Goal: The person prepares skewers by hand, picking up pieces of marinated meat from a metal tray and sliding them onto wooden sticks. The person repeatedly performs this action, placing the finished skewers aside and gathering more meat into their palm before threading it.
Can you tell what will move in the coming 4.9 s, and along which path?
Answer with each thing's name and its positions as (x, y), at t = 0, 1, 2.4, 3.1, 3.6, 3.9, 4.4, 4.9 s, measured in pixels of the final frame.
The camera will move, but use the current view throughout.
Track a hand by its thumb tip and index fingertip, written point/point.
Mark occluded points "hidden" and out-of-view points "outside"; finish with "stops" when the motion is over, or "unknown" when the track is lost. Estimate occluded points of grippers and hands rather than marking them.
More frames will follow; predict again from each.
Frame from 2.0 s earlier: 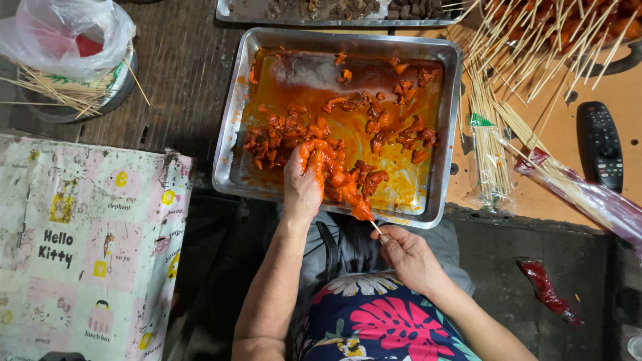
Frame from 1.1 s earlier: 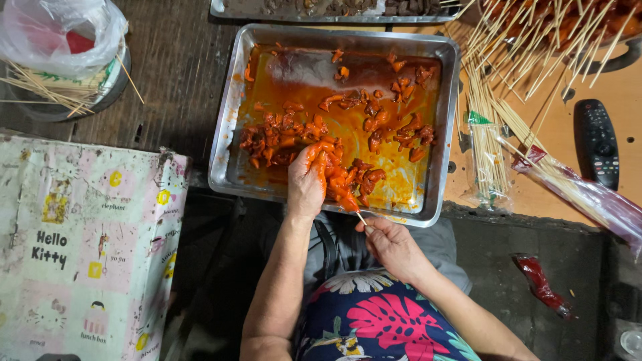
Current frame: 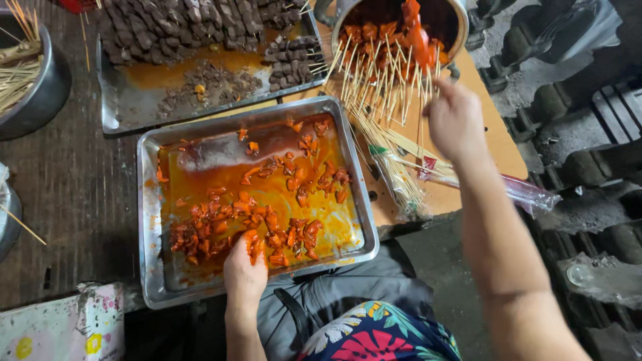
wooden skewer: hidden hidden (350, 246) (312, 213) (286, 238) (280, 246) (282, 251) (281, 241)
wooden skewer: hidden hidden (350, 241) (315, 210) (290, 235) (284, 243) (282, 242) (292, 226)
handful of marinated meat pieces: hidden hidden (185, 222) (201, 209) (216, 221) (217, 223) (225, 227) (272, 240)
left hand: (260, 249)/(252, 232) (262, 246)/(254, 231) (188, 240)/(182, 231) (216, 230)/(212, 219) (216, 215)/(216, 206) (215, 216)/(216, 208) (227, 220)/(226, 210) (271, 225)/(274, 223)
right hand: (440, 95)/(430, 75) (411, 143)/(411, 138) (351, 231)/(348, 227) (348, 246)/(343, 245) (327, 267)/(327, 268) (323, 272)/(323, 271) (319, 274)/(318, 273) (317, 265)/(319, 271)

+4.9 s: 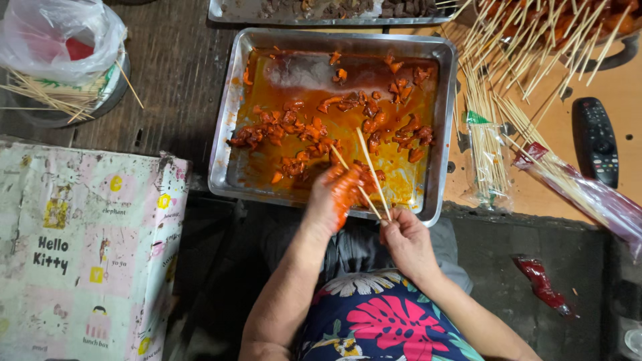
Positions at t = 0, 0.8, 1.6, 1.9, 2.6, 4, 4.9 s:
wooden skewer: (358, 185) (390, 171) (366, 181) (364, 181) (357, 188) (363, 180) (371, 183)
wooden skewer: (374, 174) (408, 161) (382, 173) (378, 174) (369, 177) (379, 174) (387, 173)
handful of marinated meat pieces: (351, 180) (396, 181) (375, 193) (373, 194) (363, 196) (372, 193) (377, 193)
left hand: (356, 166)/(359, 165) (333, 145)/(336, 139) (323, 129)/(325, 121) (322, 133)/(322, 125) (327, 144)/(326, 138) (319, 115)/(328, 115) (345, 156)/(343, 143)
right hand: (385, 221)/(384, 227) (413, 213)/(409, 214) (394, 221)/(391, 221) (393, 222)/(390, 223) (381, 225)/(379, 225) (394, 221)/(391, 222) (397, 224)/(391, 221)

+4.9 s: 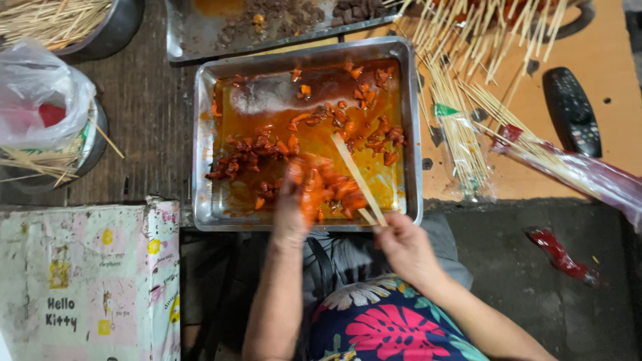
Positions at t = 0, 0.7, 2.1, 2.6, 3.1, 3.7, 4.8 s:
wooden skewer: (346, 194) (382, 172) (360, 184) (357, 188) (356, 189) (357, 191) (367, 188)
wooden skewer: (360, 180) (402, 162) (378, 175) (372, 177) (373, 178) (373, 180) (382, 176)
handful of marinated meat pieces: (354, 203) (393, 184) (374, 197) (369, 199) (368, 199) (368, 201) (379, 198)
left hand: (313, 174)/(309, 161) (281, 157)/(282, 156) (299, 176)/(292, 159) (310, 175)/(311, 166) (295, 179)/(292, 165) (295, 176)/(299, 169) (267, 167)/(265, 168)
right hand: (379, 229)/(373, 227) (413, 215)/(410, 216) (397, 220)/(395, 226) (393, 224)/(391, 228) (391, 224)/(389, 229) (391, 225)/(389, 227) (402, 223)/(399, 225)

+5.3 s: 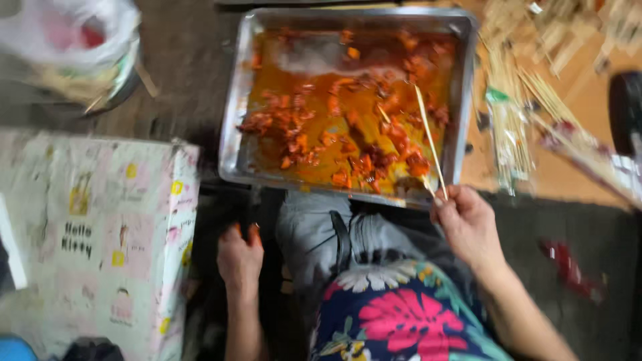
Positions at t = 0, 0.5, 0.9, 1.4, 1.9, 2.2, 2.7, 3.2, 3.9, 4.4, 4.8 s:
wooden skewer: (407, 152) (381, 169) (376, 169) (358, 171) (350, 173) (347, 172) (361, 170) (379, 160) (373, 165) stops
wooden skewer: (431, 142) (403, 162) (393, 160) (377, 164) (371, 164) (366, 159) (380, 156) (410, 154) (403, 159) stops
handful of marinated meat pieces: (417, 165) (394, 183) (386, 181) (372, 185) (362, 186) (357, 181) (367, 177) (389, 171) (382, 177) stops
left hand: (259, 220)/(244, 222) (320, 142)/(323, 133) (313, 126)/(319, 119) (315, 130)/(321, 119) (327, 138)/(333, 131) (325, 139)/(332, 128) (345, 136)/(353, 134) (353, 131)/(360, 108) (336, 129)/(360, 119) (342, 128)/(350, 111) (349, 127)/(350, 112)
right hand: (437, 196)/(436, 197) (415, 213)/(412, 215) (409, 211)/(406, 213) (395, 213)/(393, 215) (385, 212)/(382, 215) (377, 208)/(374, 211) (388, 208)/(386, 213) (415, 210)/(409, 210) (411, 212)/(405, 217) (413, 213)/(408, 208) (414, 213)/(408, 209)

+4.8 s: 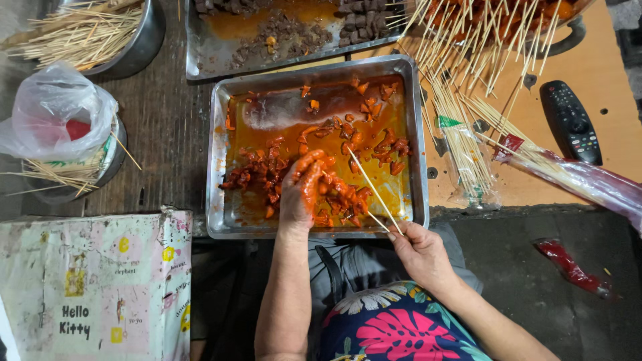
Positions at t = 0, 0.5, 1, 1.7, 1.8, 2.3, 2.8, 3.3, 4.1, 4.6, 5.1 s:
wooden skewer: (349, 197) (350, 201) (341, 206) (327, 207) (324, 205) (319, 201) (316, 192) (326, 190) (537, 42) (518, 27) hidden
wooden skewer: (375, 192) (375, 197) (362, 198) (354, 192) (351, 191) (341, 189) (341, 183) (350, 185) (592, 41) outside (595, 66)
handful of marinated meat pieces: (358, 203) (358, 207) (348, 211) (334, 213) (332, 211) (325, 208) (324, 200) (335, 198) (536, 62) hidden hidden
left hand: (318, 166)/(318, 154) (286, 164)/(290, 156) (290, 166)/(293, 161) (287, 168)/(288, 161) (288, 169)/(289, 165) (284, 170)/(284, 169) (300, 168)/(307, 157) (317, 169)/(321, 160) (323, 201)/(316, 186) (322, 201)/(317, 186) (301, 181)/(294, 164)
right hand: (391, 236)/(386, 233) (392, 238)/(388, 232) (385, 240)/(379, 233) (364, 242)/(363, 243) (360, 240)/(359, 241) (355, 235)/(354, 238) (355, 230)/(354, 231) (362, 231)/(360, 231) (544, 123)/(541, 122) (556, 1)/(549, 7) (551, 117)/(545, 106)

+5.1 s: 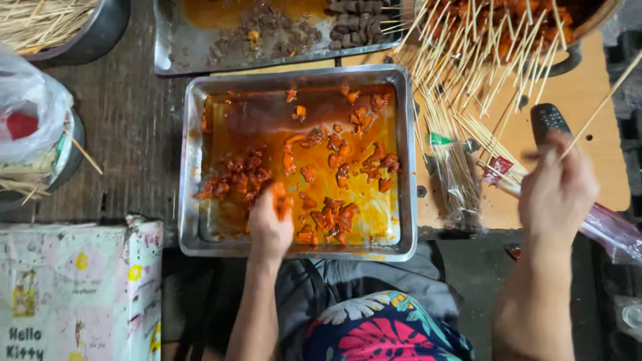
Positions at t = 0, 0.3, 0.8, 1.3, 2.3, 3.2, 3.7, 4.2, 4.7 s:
wooden skewer: (602, 103) (451, 174) (409, 185) (400, 200) (376, 209) (331, 240) (330, 217) (336, 214) (340, 210)
left hand: (287, 201)/(279, 183) (292, 161)/(296, 140) (285, 191)/(285, 183) (334, 201)/(334, 196) (320, 170)/(324, 165) (291, 190)/(300, 189) (335, 220)/(347, 214) (264, 190)/(260, 172) (286, 179)/(287, 167)
right hand: (553, 151)/(547, 138) (463, 224)/(451, 215) (426, 240)/(416, 231) (420, 253)/(410, 243) (401, 259)/(389, 252) (356, 273)/(344, 272) (359, 262)/(347, 261) (369, 264)/(358, 263) (366, 254)/(355, 254)

